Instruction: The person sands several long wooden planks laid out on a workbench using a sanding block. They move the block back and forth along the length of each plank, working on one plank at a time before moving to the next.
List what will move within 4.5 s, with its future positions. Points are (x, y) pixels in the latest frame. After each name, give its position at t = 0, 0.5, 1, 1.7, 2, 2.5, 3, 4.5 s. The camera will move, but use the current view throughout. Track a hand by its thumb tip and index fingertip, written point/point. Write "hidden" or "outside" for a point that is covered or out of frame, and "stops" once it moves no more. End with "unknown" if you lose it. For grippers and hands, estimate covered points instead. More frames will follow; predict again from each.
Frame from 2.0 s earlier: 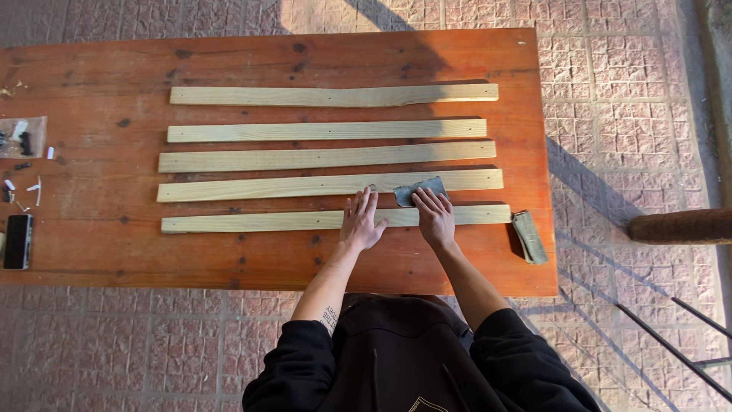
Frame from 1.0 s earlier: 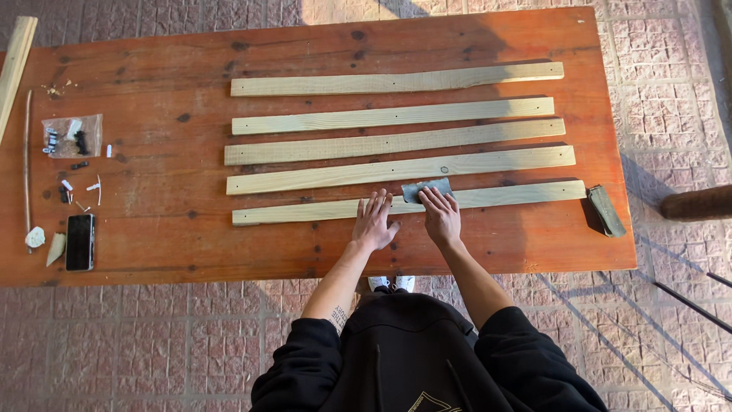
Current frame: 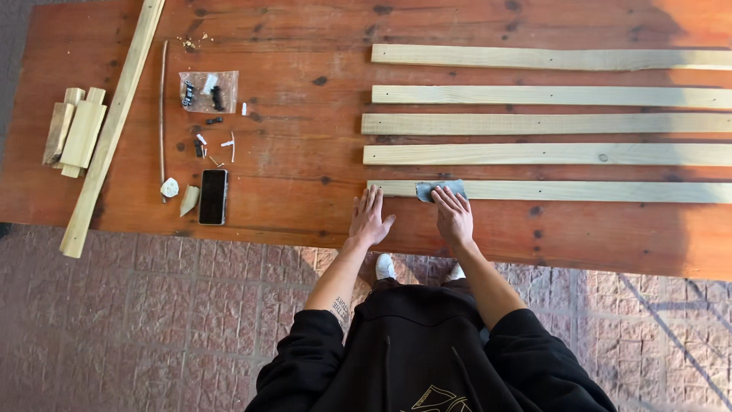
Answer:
dark gray sandpaper sheet: (440, 191) (434, 188) (422, 189) (452, 191) (414, 190) (455, 192) (410, 189) (452, 190)
right hand: (439, 203)/(431, 192) (431, 199)/(425, 186) (399, 207)/(406, 186) (427, 205)/(439, 188) (391, 208)/(400, 188) (433, 205)/(442, 188) (388, 205)/(396, 188) (425, 203)/(436, 187)

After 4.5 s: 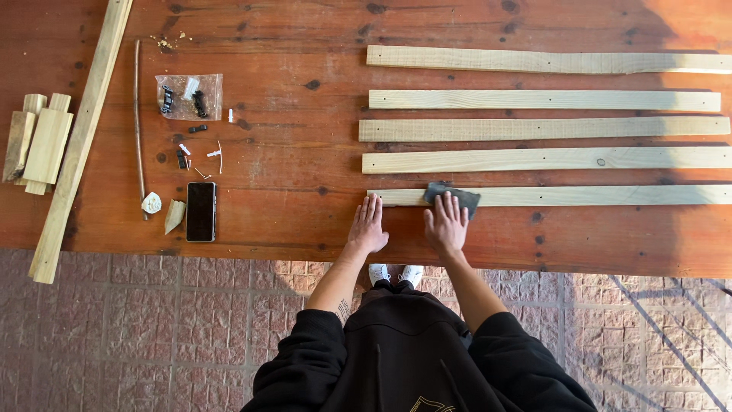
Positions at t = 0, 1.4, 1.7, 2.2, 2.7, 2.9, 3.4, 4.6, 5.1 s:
dark gray sandpaper sheet: (453, 198) (428, 201) (457, 199) (411, 200) (443, 199) (408, 201) (454, 198) (414, 199) (450, 199)
right hand: (426, 211)/(437, 195) (407, 217)/(413, 199) (429, 212)/(442, 196) (392, 219)/(397, 200) (418, 213)/(428, 196) (385, 219)/(392, 201) (429, 213)/(439, 196) (395, 217)/(401, 198) (428, 213)/(436, 194)

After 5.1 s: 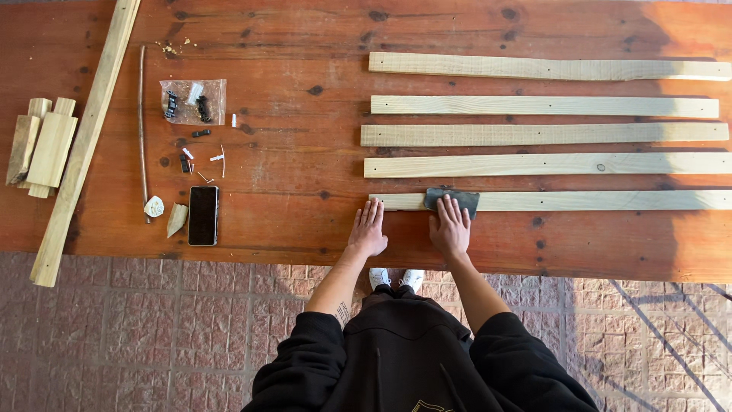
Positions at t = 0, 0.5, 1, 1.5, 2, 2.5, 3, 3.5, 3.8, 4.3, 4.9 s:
dark gray sandpaper sheet: (452, 203) (408, 204) (443, 201) (417, 204) (433, 199) (472, 201) (537, 199) (536, 203) (538, 203) (498, 201) (544, 200)
left hand: (382, 239)/(381, 204) (382, 239)/(380, 204) (382, 239)/(380, 203) (382, 239)/(381, 204) (393, 231)/(385, 198) (428, 230)/(422, 200) (492, 225)/(481, 195) (493, 229)/(478, 201) (489, 229)/(471, 200) (479, 234)/(466, 201) (481, 234)/(467, 202)
right hand: (430, 217)/(438, 198) (392, 223)/(394, 204) (432, 213)/(430, 201) (415, 219)/(406, 207) (434, 212)/(427, 201) (471, 214)/(467, 202) (536, 216)/(532, 200) (529, 220)/(528, 206) (516, 221)/(526, 200) (479, 222)/(483, 201) (518, 213)/(527, 195)

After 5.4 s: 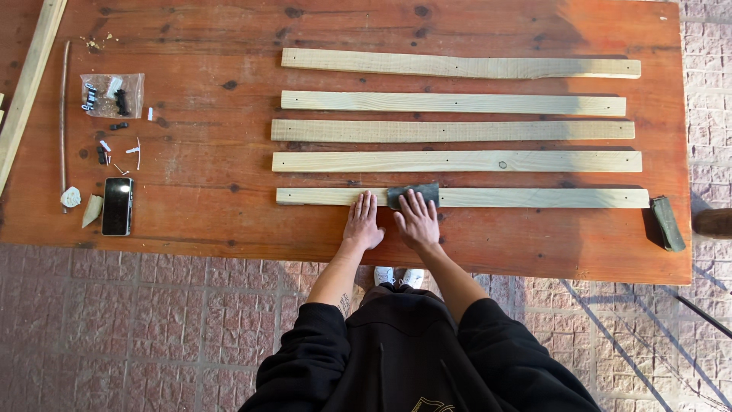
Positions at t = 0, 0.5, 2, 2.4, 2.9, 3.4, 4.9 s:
dark gray sandpaper sheet: (413, 196) (446, 201) (425, 198) (427, 200) (430, 199) (411, 199) (452, 201)
right hand: (394, 214)/(399, 195) (420, 212)/(432, 196) (405, 214)/(412, 196) (403, 214)/(414, 197) (410, 213)/(416, 196) (389, 215)/(396, 198) (426, 213)/(436, 197)

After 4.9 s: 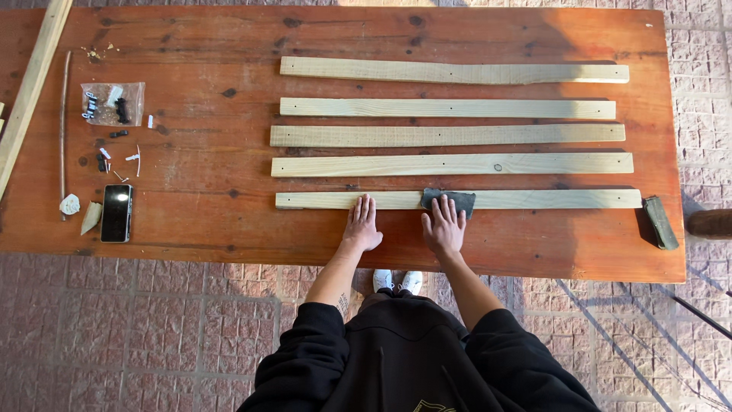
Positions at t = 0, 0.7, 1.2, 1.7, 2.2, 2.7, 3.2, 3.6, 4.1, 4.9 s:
dark gray sandpaper sheet: (448, 203) (436, 201) (444, 200) (400, 203) (433, 196) (503, 198) (503, 200) (506, 200) (483, 199) (482, 201)
left hand: (377, 235)/(372, 200) (377, 235)/(371, 200) (386, 228)/(371, 200) (387, 227)/(371, 200) (402, 220)/(387, 192) (451, 221)/(435, 192) (464, 224)/(444, 198) (464, 227)/(446, 198) (454, 232)/(445, 199) (454, 233)/(445, 199)
right hand: (423, 215)/(433, 199) (417, 216)/(423, 199) (430, 211)/(430, 199) (398, 220)/(390, 207) (434, 210)/(426, 198) (503, 211)/(497, 200) (497, 216)/(496, 203) (484, 218)/(492, 198) (464, 219)/(466, 202) (461, 220)/(464, 204)

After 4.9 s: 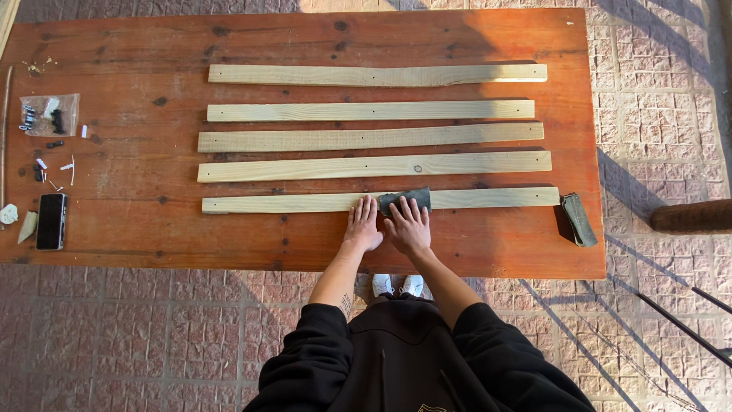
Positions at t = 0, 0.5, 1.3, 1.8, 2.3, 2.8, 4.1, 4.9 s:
dark gray sandpaper sheet: (405, 201) (445, 202) (459, 200) (407, 201) (445, 201) (415, 201) (447, 201) (452, 200)
right hand: (384, 221)/(390, 205) (422, 216)/(431, 200) (434, 210)/(443, 197) (391, 219)/(394, 203) (420, 215)/(431, 198) (398, 220)/(402, 203) (423, 213)/(434, 198) (430, 212)/(439, 197)

